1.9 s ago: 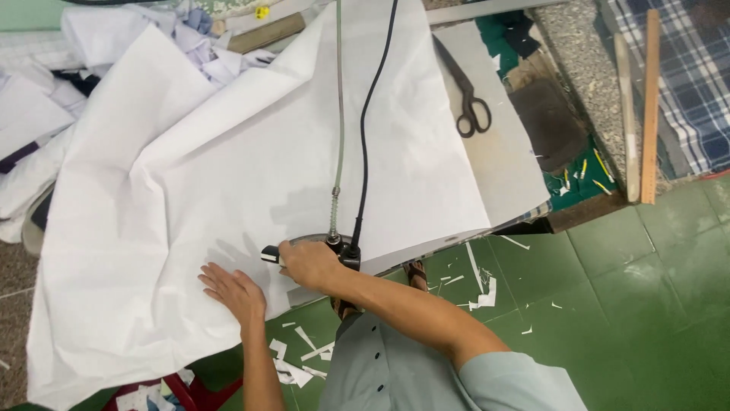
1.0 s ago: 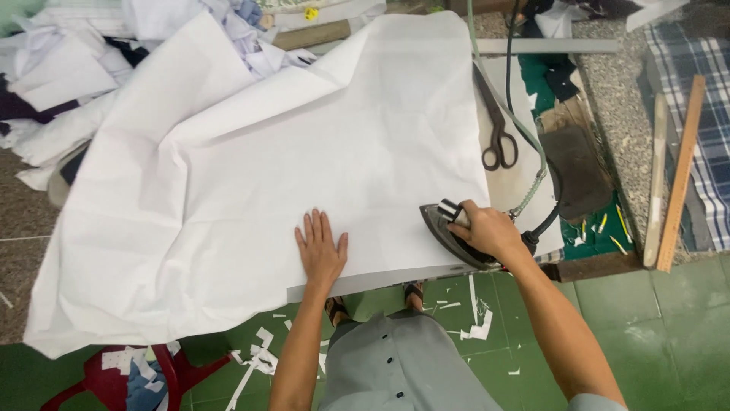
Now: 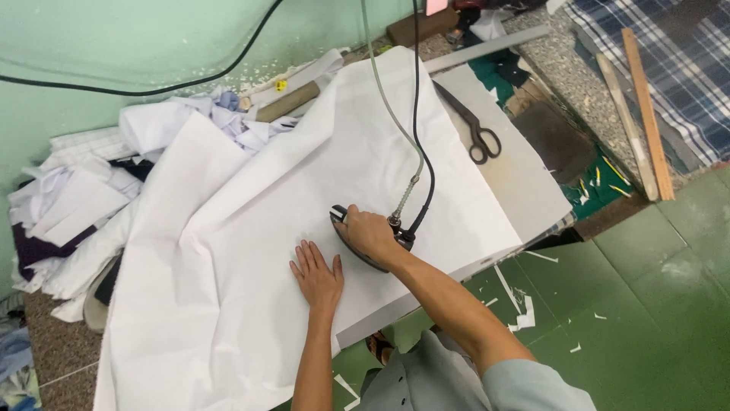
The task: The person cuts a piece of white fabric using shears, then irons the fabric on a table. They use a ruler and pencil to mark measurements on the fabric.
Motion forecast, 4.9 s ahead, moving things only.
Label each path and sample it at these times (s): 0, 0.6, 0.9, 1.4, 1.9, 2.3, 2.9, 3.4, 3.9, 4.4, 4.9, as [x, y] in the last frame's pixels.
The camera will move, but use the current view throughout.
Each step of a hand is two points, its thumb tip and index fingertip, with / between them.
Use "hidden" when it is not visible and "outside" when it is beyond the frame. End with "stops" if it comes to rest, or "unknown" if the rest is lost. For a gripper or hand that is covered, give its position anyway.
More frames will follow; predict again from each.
steam iron: [367, 240] [465, 213] [526, 208] [560, 133] stops
large white fabric sheet: [291, 234] [291, 234] [291, 234] [291, 234] [291, 234] [288, 233] [288, 186] [341, 176] stops
beige curved template ruler: [627, 126] [627, 126] [627, 126] [627, 126] [627, 126] [627, 126] [627, 126] [627, 126] [627, 128] [638, 157] [472, 205]
left hand: [337, 257]/[312, 244] [341, 257]/[314, 245] [335, 257]/[306, 245] [377, 236]/[348, 224] [297, 275]/[270, 272] [258, 286]/[235, 286] [344, 265]/[316, 253] [465, 220]/[438, 198] [591, 206]/[589, 181] [623, 152]/[625, 144] [467, 227]/[455, 232]
right hand: [338, 227]/[354, 225] [445, 190]/[461, 194] [509, 189]/[524, 188] [548, 99]/[565, 104] [486, 139]/[496, 114] [393, 162]/[397, 146] [438, 235]/[435, 214] [610, 171]/[636, 154] [637, 169]/[640, 170] [712, 162]/[689, 156] [620, 174]/[625, 173]

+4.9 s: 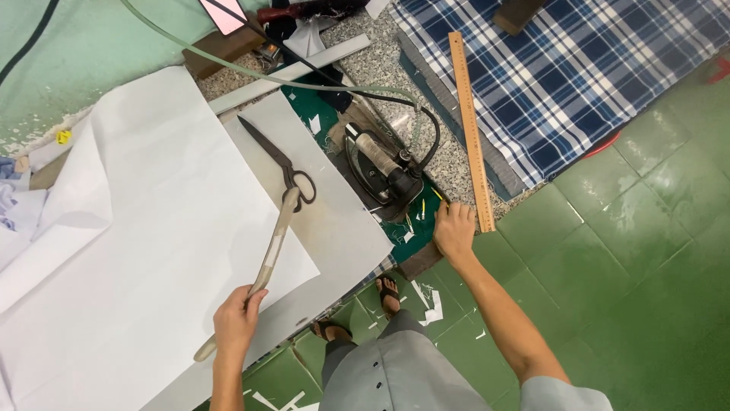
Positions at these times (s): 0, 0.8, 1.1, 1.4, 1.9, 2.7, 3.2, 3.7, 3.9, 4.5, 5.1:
beige curved template ruler: [262, 272] [292, 286] [327, 262] [322, 258] [204, 326] [208, 330] [196, 334] [198, 331] [195, 332] [187, 338] [192, 335]
short yellow pencil: [439, 196] [439, 196] [436, 198] [438, 197] [331, 237] [304, 267] [316, 236] [250, 270] [200, 317] [167, 346] [241, 294]
left hand: [263, 293]/[257, 297] [291, 302]/[284, 282] [331, 270]/[326, 257] [328, 268]/[323, 254] [220, 330]/[214, 316] [242, 333]/[210, 326] [247, 340]/[217, 333] [255, 336]/[225, 325] [255, 338]/[226, 325] [254, 338]/[229, 324] [268, 323]/[253, 313]
right hand: [438, 207]/[445, 205] [461, 208]/[462, 202] [438, 211]/[444, 206] [439, 207]/[446, 211] [338, 245]/[329, 232] [307, 277]/[296, 266] [322, 231]/[317, 228] [252, 265]/[254, 267] [199, 319]/[201, 317] [168, 349]/[171, 344] [240, 302]/[244, 297]

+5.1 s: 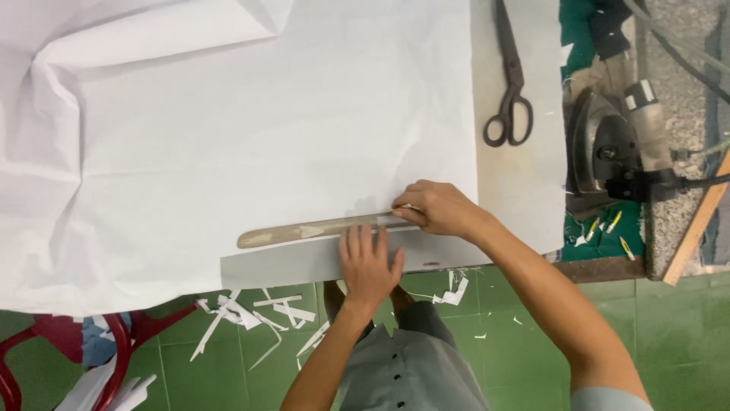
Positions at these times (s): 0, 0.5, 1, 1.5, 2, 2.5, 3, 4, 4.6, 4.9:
large white fabric sheet: [217, 143] [217, 143] [217, 143] [217, 143] [217, 143] [217, 143] [217, 143] [217, 143] [223, 132] [200, 137]
beige curved template ruler: [348, 226] [351, 226] [357, 226] [368, 220] [365, 220] [358, 226] [362, 232] [354, 225] stops
short yellow pencil: [405, 207] [433, 208] [497, 248] [532, 249] [565, 249] [596, 250] [666, 263] hidden hidden hidden
left hand: [402, 249]/[386, 229] [459, 244]/[448, 224] [429, 235]/[452, 219] [393, 215]/[454, 216] [399, 211]/[456, 217] [405, 211]/[456, 217] [461, 251]/[478, 238] [212, 209]/[200, 200] [211, 151]/[199, 138] [228, 88]/[219, 70]
right hand: [396, 215]/[396, 210] [425, 212]/[427, 209] [494, 250]/[488, 244] [334, 255]/[331, 256] [342, 247]/[343, 255] [598, 240]/[595, 246] [673, 250]/[676, 245] [284, 127]/[278, 115] outside [316, 41]/[316, 46]

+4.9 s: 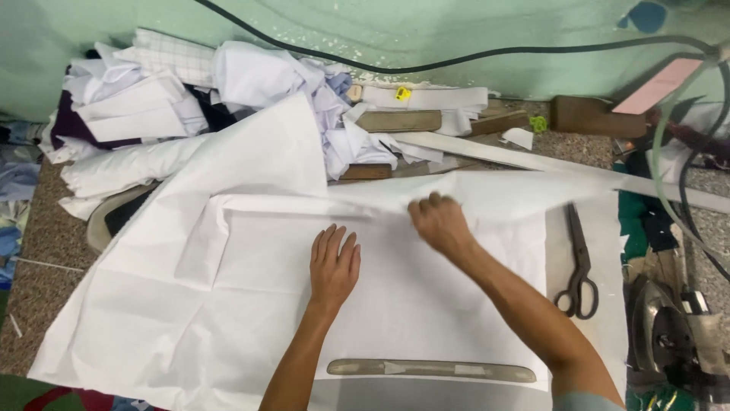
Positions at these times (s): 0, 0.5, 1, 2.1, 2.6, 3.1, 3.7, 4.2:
large white fabric sheet: [314, 268] [300, 274] [307, 269] [321, 274] stops
short yellow pencil: hidden hidden hidden hidden [354, 369] [355, 371] [335, 394] [332, 395]
dark brown wooden ruler: [363, 172] [366, 169] [398, 191] [151, 399] [193, 359] [205, 352] stops
left hand: [355, 246]/[354, 235] [357, 176]/[362, 160] [454, 195]/[450, 198] [226, 400]/[221, 351] [261, 369]/[267, 355] [265, 365]/[272, 351] stops
right hand: [422, 211]/[420, 213] [408, 261]/[410, 262] [449, 203]/[447, 215] outside/[377, 387] [342, 358]/[353, 351] [343, 359]/[357, 350] [324, 381]/[329, 378] [319, 382]/[323, 378]

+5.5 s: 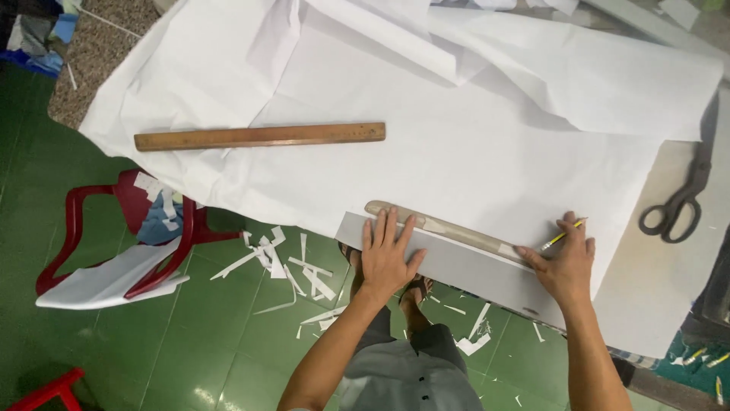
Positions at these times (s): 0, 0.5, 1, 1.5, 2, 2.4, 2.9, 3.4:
beige curved template ruler: [468, 236] [459, 234] [460, 232] [462, 232] [461, 229] [451, 225] [454, 225] [455, 229]
short yellow pencil: [562, 235] [559, 232] [544, 248] [521, 258] [389, 187] [356, 184] [357, 186] [530, 245]
left hand: [427, 247]/[414, 215] [422, 246]/[401, 211] [421, 247]/[403, 211] [420, 249]/[407, 214] [417, 249]/[407, 214] [417, 252]/[406, 217] [417, 253]/[411, 219] [402, 239]/[411, 215]
right hand: [518, 252]/[560, 226] [511, 245]/[557, 222] [507, 253]/[542, 238] [498, 253]/[510, 246] [381, 192]/[386, 187] [349, 185]/[353, 185] [352, 189]/[355, 189] [527, 249]/[524, 244]

